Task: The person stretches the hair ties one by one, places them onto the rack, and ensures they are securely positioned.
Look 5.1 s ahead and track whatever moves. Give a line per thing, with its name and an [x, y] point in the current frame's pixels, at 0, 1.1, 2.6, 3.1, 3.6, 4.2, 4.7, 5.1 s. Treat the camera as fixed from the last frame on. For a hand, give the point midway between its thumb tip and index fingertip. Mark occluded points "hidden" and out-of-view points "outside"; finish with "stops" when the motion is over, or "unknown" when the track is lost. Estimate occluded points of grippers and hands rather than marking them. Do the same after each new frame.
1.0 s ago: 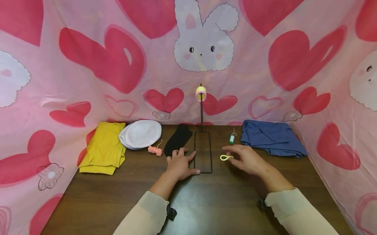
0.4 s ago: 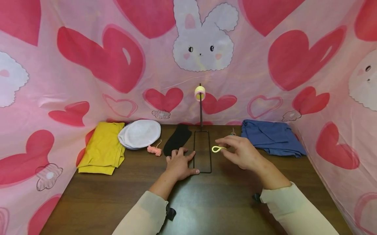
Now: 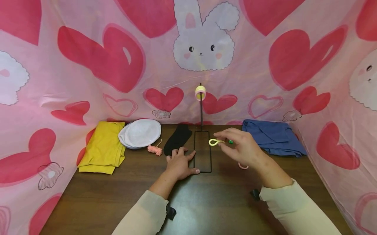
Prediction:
yellow hair tie: [214, 142] [207, 129] [203, 99] [198, 96] [201, 97] stops
right hand: [217, 142] [210, 128] [205, 99] [207, 100] [211, 117] [222, 136] [230, 150] [235, 157]

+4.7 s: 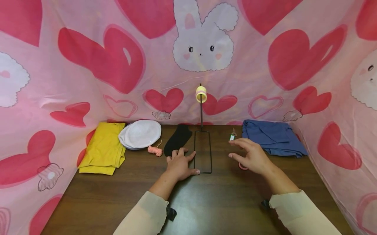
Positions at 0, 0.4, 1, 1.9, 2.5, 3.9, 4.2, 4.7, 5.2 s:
pink hair tie: [243, 165] [243, 165] [243, 165] [240, 161] [233, 153] [210, 131] [207, 128] [203, 125] [201, 112]
right hand: [230, 150] [236, 157] [243, 164] [242, 161] [236, 153] [213, 132] [211, 129] [207, 125] [205, 114]

